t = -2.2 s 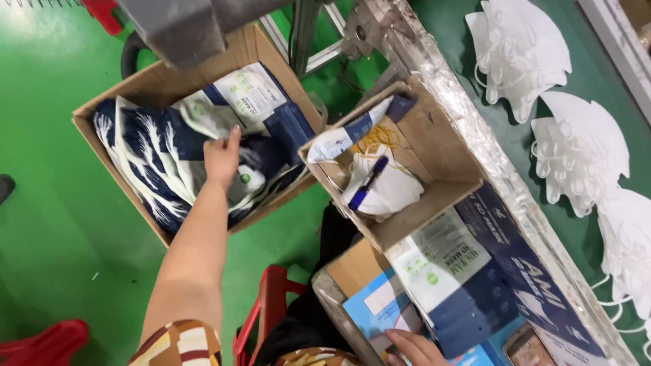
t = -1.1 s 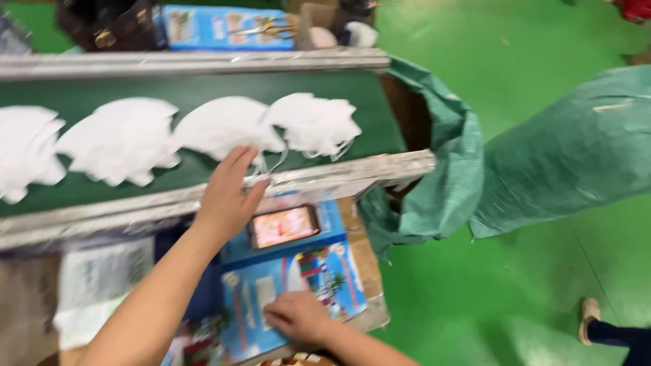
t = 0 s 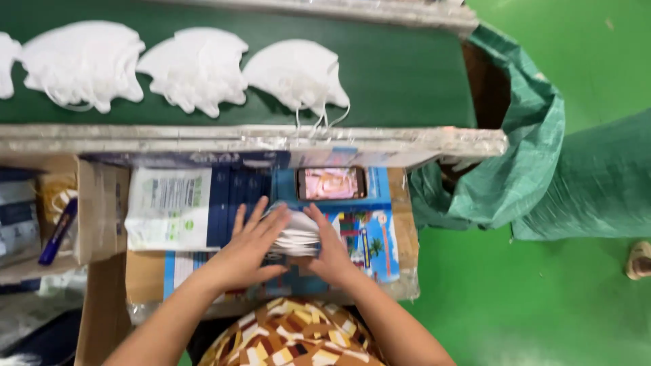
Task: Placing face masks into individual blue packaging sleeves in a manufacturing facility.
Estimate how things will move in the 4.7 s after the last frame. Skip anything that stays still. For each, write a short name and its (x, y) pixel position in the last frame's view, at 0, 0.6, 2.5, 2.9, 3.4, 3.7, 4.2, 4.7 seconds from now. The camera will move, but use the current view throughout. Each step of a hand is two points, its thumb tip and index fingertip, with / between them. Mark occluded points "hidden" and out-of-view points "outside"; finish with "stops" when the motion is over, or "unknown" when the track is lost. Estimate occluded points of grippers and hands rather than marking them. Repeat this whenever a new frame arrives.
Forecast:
stack of white face masks: (295, 232) (387, 252) hidden hidden hidden hidden hidden hidden
stack of white face masks: (297, 73) (297, 73) (297, 73) (297, 73) (297, 73) (297, 73) (354, 93) (362, 188)
blue and white packaging sleeve: (181, 208) (169, 215) (266, 274) (279, 265) (286, 259) (317, 257) (454, 117) hidden
left hand: (286, 265)/(280, 206) (213, 215)/(215, 210) (273, 236)/(263, 238) (285, 256)/(280, 249) (288, 234)/(291, 225) (321, 241)/(323, 230) (380, 126)/(360, 84) (330, 209)/(337, 192)
right hand: (294, 257)/(312, 207) (351, 263)/(348, 262) unknown

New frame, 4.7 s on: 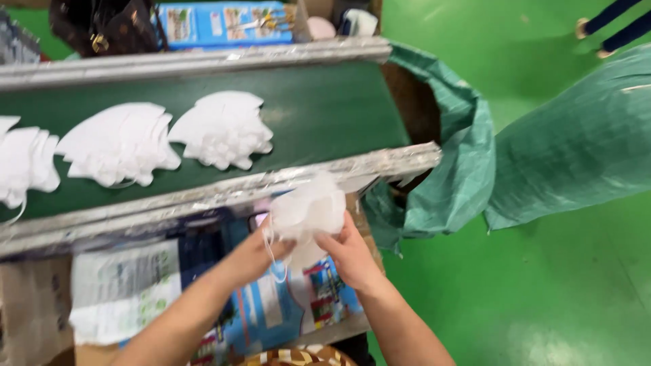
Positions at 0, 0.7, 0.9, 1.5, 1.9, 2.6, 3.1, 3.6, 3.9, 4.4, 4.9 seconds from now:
stack of white face masks: (307, 211) (282, 282) (380, 310) (245, 303) (269, 265) hidden hidden hidden hidden hidden hidden
stack of white face masks: (222, 129) (222, 129) (222, 129) (222, 129) (222, 129) (222, 129) (222, 129) (218, 126) (268, 201) (262, 292) (265, 289)
blue and white packaging sleeve: (137, 285) (137, 285) (130, 287) (163, 270) (218, 287) (236, 310) (233, 293) (387, 109) hidden hidden hidden
left hand: (281, 239)/(285, 221) (248, 300)/(256, 264) (191, 277)/(182, 259) (215, 283)/(206, 285) (236, 279)/(230, 273) (240, 294)/(238, 286) (212, 272)/(206, 268) (250, 155)/(230, 121) (241, 220)/(251, 199) (250, 318)/(256, 258) (264, 302)/(258, 257)
right hand: (327, 237)/(330, 204) (287, 296)/(281, 284) (343, 285)/(335, 290) (247, 311)/(247, 286) (258, 298)/(251, 287) (258, 298)/(252, 283) (291, 279)/(286, 275) (326, 245)/(319, 229) (320, 242)/(325, 207) (265, 311)/(271, 260) (265, 300)/(263, 279)

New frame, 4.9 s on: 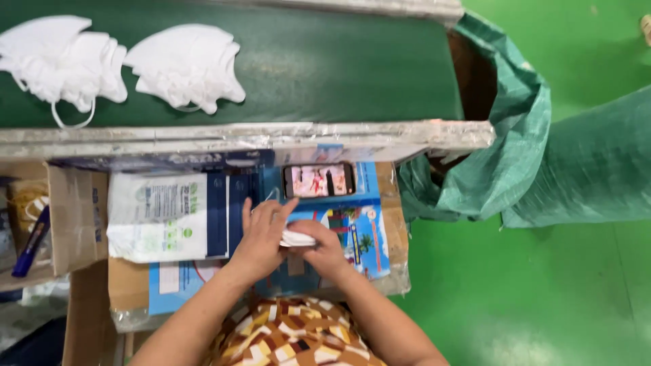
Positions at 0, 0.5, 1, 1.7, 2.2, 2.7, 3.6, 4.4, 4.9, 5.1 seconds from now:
stack of white face masks: (297, 238) (324, 246) (270, 259) (276, 245) hidden hidden hidden hidden hidden hidden
stack of white face masks: (186, 66) (186, 66) (186, 66) (186, 66) (186, 66) (186, 66) (287, 117) (323, 237) (304, 275) (333, 277)
single white face mask: hidden hidden hidden hidden hidden hidden (347, 75) (347, 75) (322, 70) (331, 129)
blue and white packaging sleeve: (169, 216) (162, 219) (192, 212) (252, 262) (272, 249) (276, 257) hidden hidden hidden hidden
left hand: (294, 250)/(297, 206) (218, 217)/(210, 201) (241, 230)/(235, 227) (256, 230)/(255, 214) (258, 228)/(257, 225) (254, 223)/(254, 213) (274, 141)/(278, 126) (283, 184)/(276, 154) (323, 91)/(323, 90) (296, 149)/(301, 139)
right hand: (292, 249)/(294, 229) (348, 224)/(340, 231) (282, 274)/(279, 248) (273, 269)/(272, 249) (287, 260)/(282, 243) (316, 240)/(309, 233) (352, 199)/(350, 178) (339, 245)/(344, 230) (326, 282)/(324, 271) (337, 269)/(337, 256)

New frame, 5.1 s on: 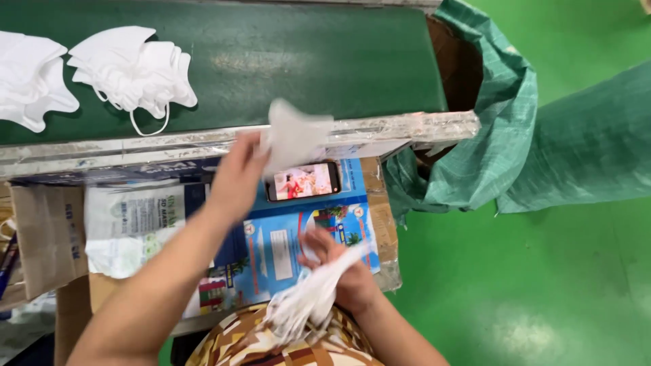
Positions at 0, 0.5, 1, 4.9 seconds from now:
stack of white face masks: (310, 290) (280, 243) (281, 250) hidden
blue and white packaging sleeve: (140, 226) (140, 226) (140, 226) (316, 304)
left hand: (271, 155)/(276, 144) (272, 271)/(272, 214) (270, 261)/(276, 219) (291, 282)/(295, 273)
right hand: (319, 278)/(318, 265) (287, 261)/(304, 221) (279, 269)/(291, 227) (332, 298)/(334, 287)

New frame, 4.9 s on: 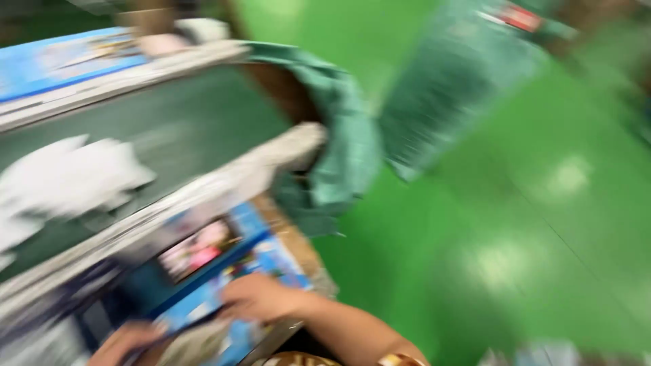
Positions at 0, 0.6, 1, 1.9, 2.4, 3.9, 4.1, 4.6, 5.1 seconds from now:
stack of white face masks: (76, 178) outside (140, 313) (185, 326) (159, 347) hidden hidden hidden hidden
blue and white packaging sleeve: (193, 341) (177, 94) hidden hidden hidden hidden hidden hidden hidden
blue and white packaging sleeve: (51, 341) (51, 341) (51, 341) (51, 341) outside outside outside outside (102, 328)
left hand: (164, 345)/(161, 335) (18, 238)/outside (142, 342)/(131, 321) outside outside outside outside outside (50, 345)/(19, 337)
right hand: (216, 318)/(212, 309) (195, 308)/(186, 308) (163, 306)/(147, 278) (201, 314)/(184, 313) (184, 336)/(161, 338) (146, 354)/(134, 350) (157, 343)/(151, 341) (157, 347)/(149, 345) (175, 287)/(176, 287)

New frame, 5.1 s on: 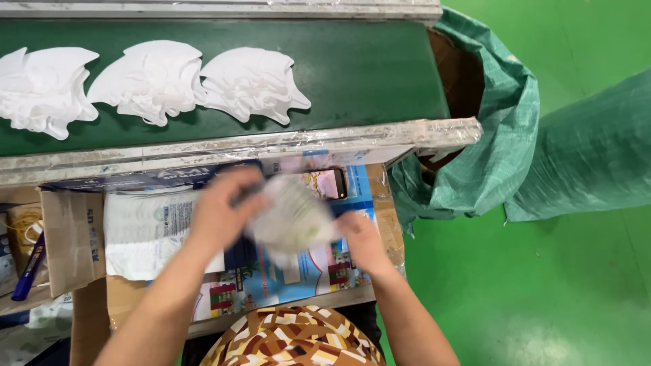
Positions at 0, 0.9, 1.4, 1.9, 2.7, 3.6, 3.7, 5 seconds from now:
stack of white face masks: (252, 83) (304, 214) (296, 246) (304, 249) (272, 281) hidden hidden hidden
blue and white packaging sleeve: (158, 234) (158, 234) (158, 234) (158, 234) (213, 225) (262, 280) (265, 284) (284, 237)
left hand: (263, 198)/(255, 178) (273, 246)/(249, 193) (286, 269)/(296, 215) (284, 265)/(291, 236) (241, 239)/(236, 239) (264, 259)/(263, 253) (273, 269)/(270, 261) (260, 218)/(255, 206)
right hand: (334, 228)/(331, 227) (316, 233)/(321, 207) (293, 258)/(301, 228) (298, 263)/(296, 244) (281, 271)/(279, 249) (284, 284)/(276, 277) (280, 286)/(275, 279) (332, 234)/(328, 231)

